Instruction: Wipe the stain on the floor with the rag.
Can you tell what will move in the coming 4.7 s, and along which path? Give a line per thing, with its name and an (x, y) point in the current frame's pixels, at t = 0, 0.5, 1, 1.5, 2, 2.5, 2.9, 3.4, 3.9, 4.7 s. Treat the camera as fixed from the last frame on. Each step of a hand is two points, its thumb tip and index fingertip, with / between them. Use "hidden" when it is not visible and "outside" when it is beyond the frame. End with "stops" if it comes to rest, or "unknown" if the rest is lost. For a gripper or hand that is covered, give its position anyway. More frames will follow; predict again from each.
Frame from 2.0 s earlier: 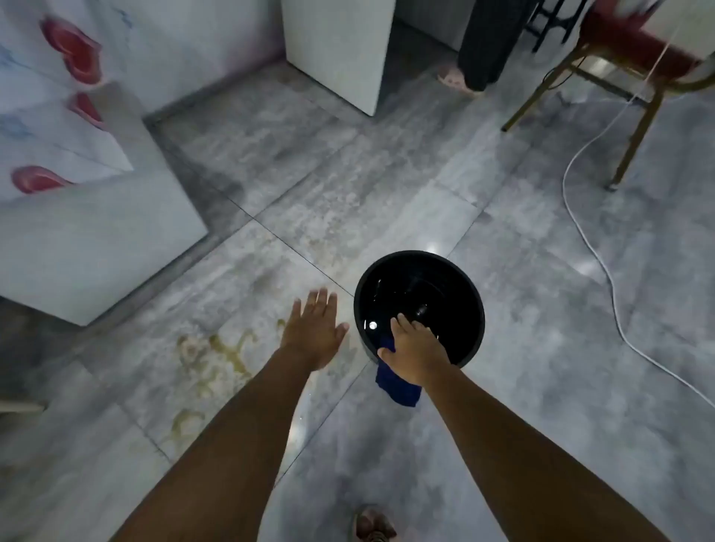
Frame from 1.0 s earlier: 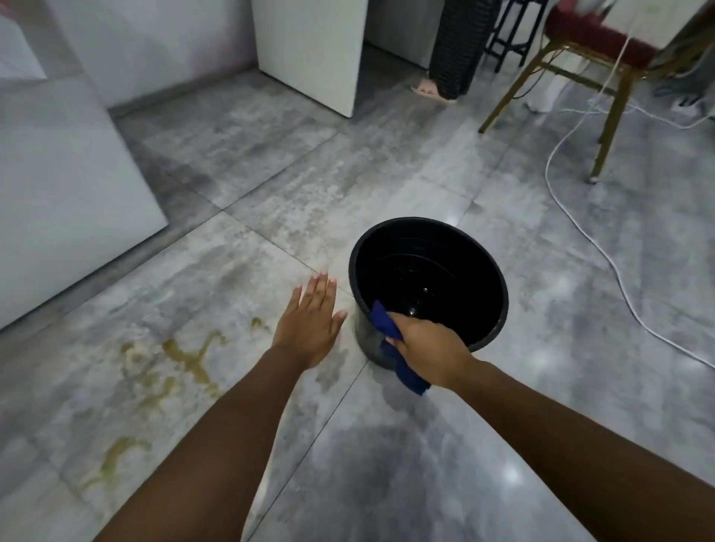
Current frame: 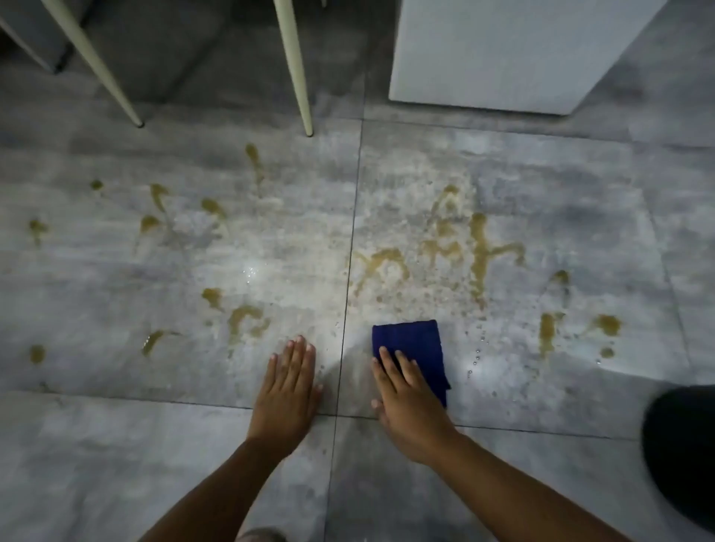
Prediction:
dark blue rag: (410, 360) (427, 396) (382, 465) (305, 458) (303, 412) (345, 365) (388, 340) (354, 274) (404, 319) (535, 449)
left hand: (319, 384)/(306, 351) (317, 393)/(306, 356) (316, 392)/(303, 356) (254, 411)/(230, 380) (255, 409)/(233, 379) (300, 372)/(282, 338) (338, 321)/(322, 291) (334, 319)/(321, 290) (338, 320)/(324, 290) (417, 342)/(410, 308)
right hand: (374, 397)/(374, 354) (415, 437)/(411, 387) (361, 463)/(368, 429) (303, 459)/(297, 422) (309, 413)/(307, 378) (345, 361)/(343, 331) (380, 345)/(380, 317) (352, 286)/(344, 261) (389, 321)/(395, 293) (502, 432)/(526, 414)

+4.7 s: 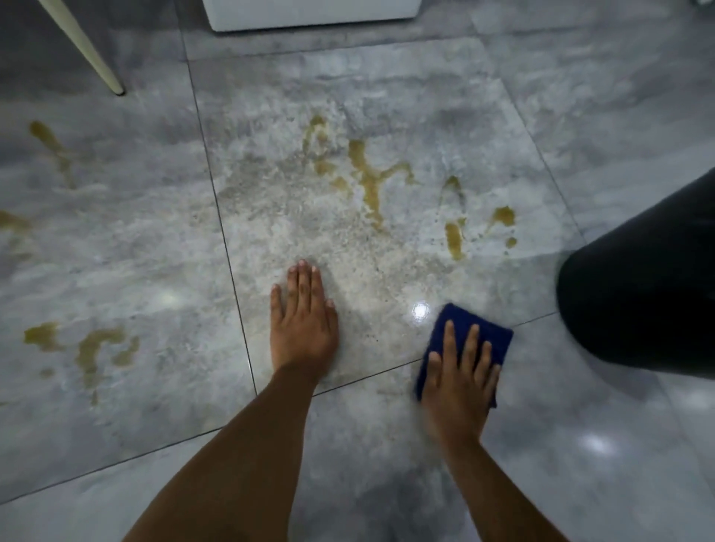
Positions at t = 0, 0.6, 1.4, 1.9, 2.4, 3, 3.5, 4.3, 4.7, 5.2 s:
dark blue rag: (464, 358) (435, 290) (500, 239) (485, 250) (410, 249) (340, 180) (309, 169) (481, 187) (429, 215) (391, 272)
left hand: (325, 299)/(307, 266) (352, 253)/(324, 224) (354, 255)/(326, 223) (353, 253)/(326, 222) (283, 226)/(249, 201) stops
right hand: (438, 355)/(455, 328) (407, 290)/(416, 264) (476, 231)/(495, 213) (460, 239)/(480, 221) (381, 250)/(391, 225) (313, 184)/(313, 157) (289, 182)/(279, 156) (456, 182)/(471, 163) (405, 220)/(413, 193) (359, 275)/(369, 246)

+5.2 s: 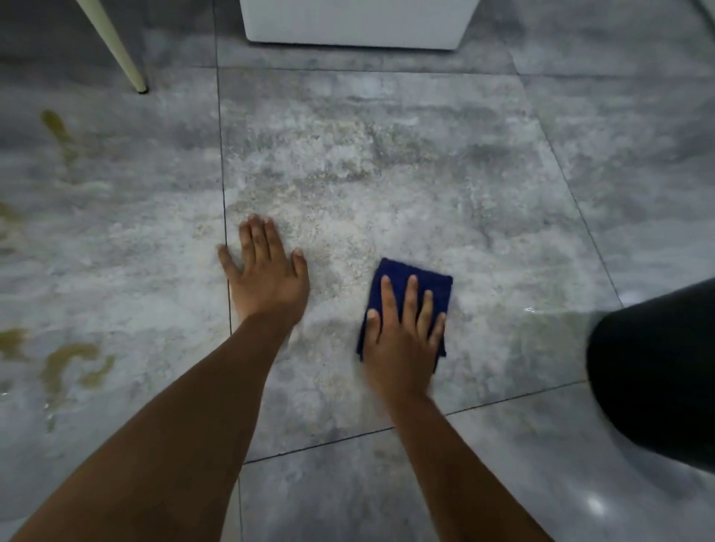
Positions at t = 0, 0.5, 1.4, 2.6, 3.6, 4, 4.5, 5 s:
dark blue rag: (407, 314) (406, 436) (326, 393) (111, 482) outside outside outside outside
left hand: (293, 252)/(261, 220) (275, 339)/(255, 295) (260, 399)/(245, 348) outside outside outside outside outside
right hand: (371, 313)/(385, 282) (368, 438)/(383, 402) (290, 409)/(299, 363) (74, 527)/(64, 470) outside outside outside outside

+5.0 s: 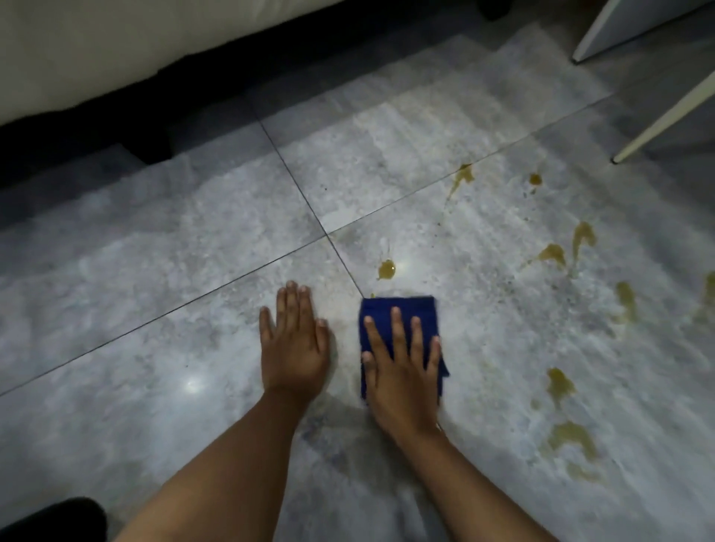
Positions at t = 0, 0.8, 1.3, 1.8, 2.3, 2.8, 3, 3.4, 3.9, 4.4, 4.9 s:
dark blue rag: (402, 345) (452, 268) (476, 297) (610, 416) (604, 466) (574, 471) (597, 375) (610, 385) (616, 320) (614, 320) (535, 271)
left hand: (318, 318)/(300, 285) (323, 320)/(299, 284) (324, 321)/(300, 286) (474, 335)/(452, 298) (470, 335)/(449, 296) (472, 337)/(450, 299) (472, 335)/(449, 296) (478, 328)/(454, 288) (478, 294)/(446, 259) stops
right hand: (369, 351)/(375, 314) (421, 271)/(433, 244) (444, 296)/(457, 267) (573, 401)/(601, 375) (564, 437)/(599, 417) (531, 449)/(552, 423) (562, 366)/(579, 336) (564, 372)/(584, 340) (576, 309)/(600, 287) (573, 309)/(598, 287) (509, 279)/(511, 247)

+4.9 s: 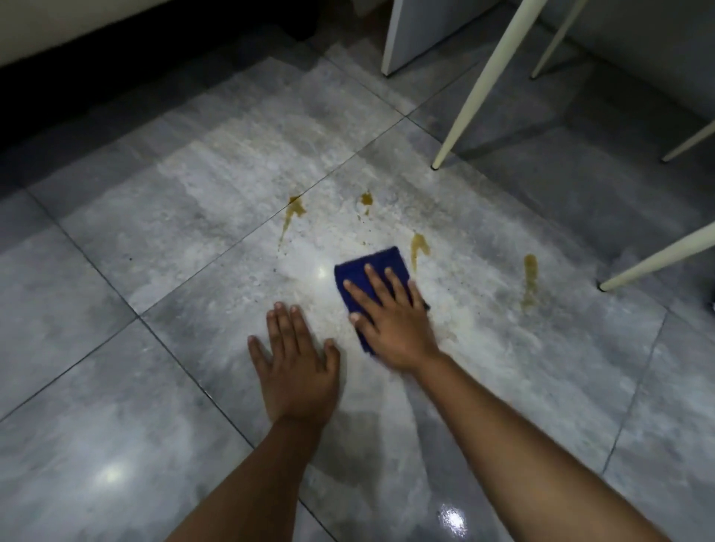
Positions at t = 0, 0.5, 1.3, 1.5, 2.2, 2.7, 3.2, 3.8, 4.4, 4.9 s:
dark blue rag: (379, 296) (396, 300) (535, 326) (552, 286) (542, 355) (582, 401) (608, 444) (353, 363) (278, 238) (272, 211)
left hand: (326, 340)/(289, 306) (328, 340)/(290, 306) (431, 328)/(399, 287) (431, 329)/(400, 288) (432, 329)/(401, 288) (428, 329)/(397, 289) (424, 326)/(394, 289) (210, 297)/(166, 280) (210, 297)/(166, 274) (210, 296)/(164, 272)
right hand: (355, 311)/(353, 277) (361, 310)/(368, 275) (501, 325)/(512, 297) (519, 283)/(530, 260) (506, 354)/(518, 327) (544, 391)/(563, 367) (573, 408)/(607, 401) (311, 372)/(325, 330) (248, 249)/(250, 219) (241, 219)/(247, 192)

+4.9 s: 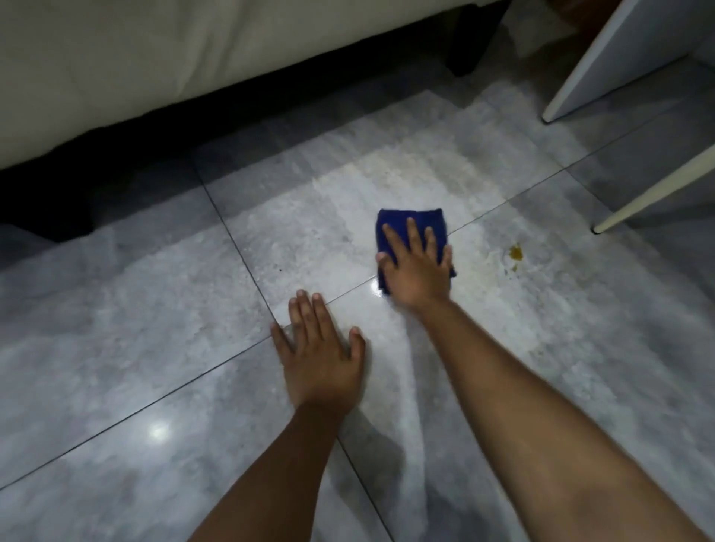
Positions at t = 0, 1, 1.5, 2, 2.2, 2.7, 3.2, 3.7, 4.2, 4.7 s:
dark blue rag: (414, 248) (508, 405) (426, 504) outside (451, 508) outside outside outside outside outside
left hand: (351, 328)/(311, 293) (351, 332)/(310, 298) (233, 427)/(207, 385) (220, 441)/(199, 396) (301, 468)/(292, 409) (542, 529)/(522, 455) outside/(613, 494) outside/(615, 493) outside/(618, 496) outside
right hand: (384, 250)/(392, 224) (468, 400)/(489, 367) (381, 518)/(396, 462) outside/(323, 525) (404, 513)/(425, 463) outside outside outside outside outside

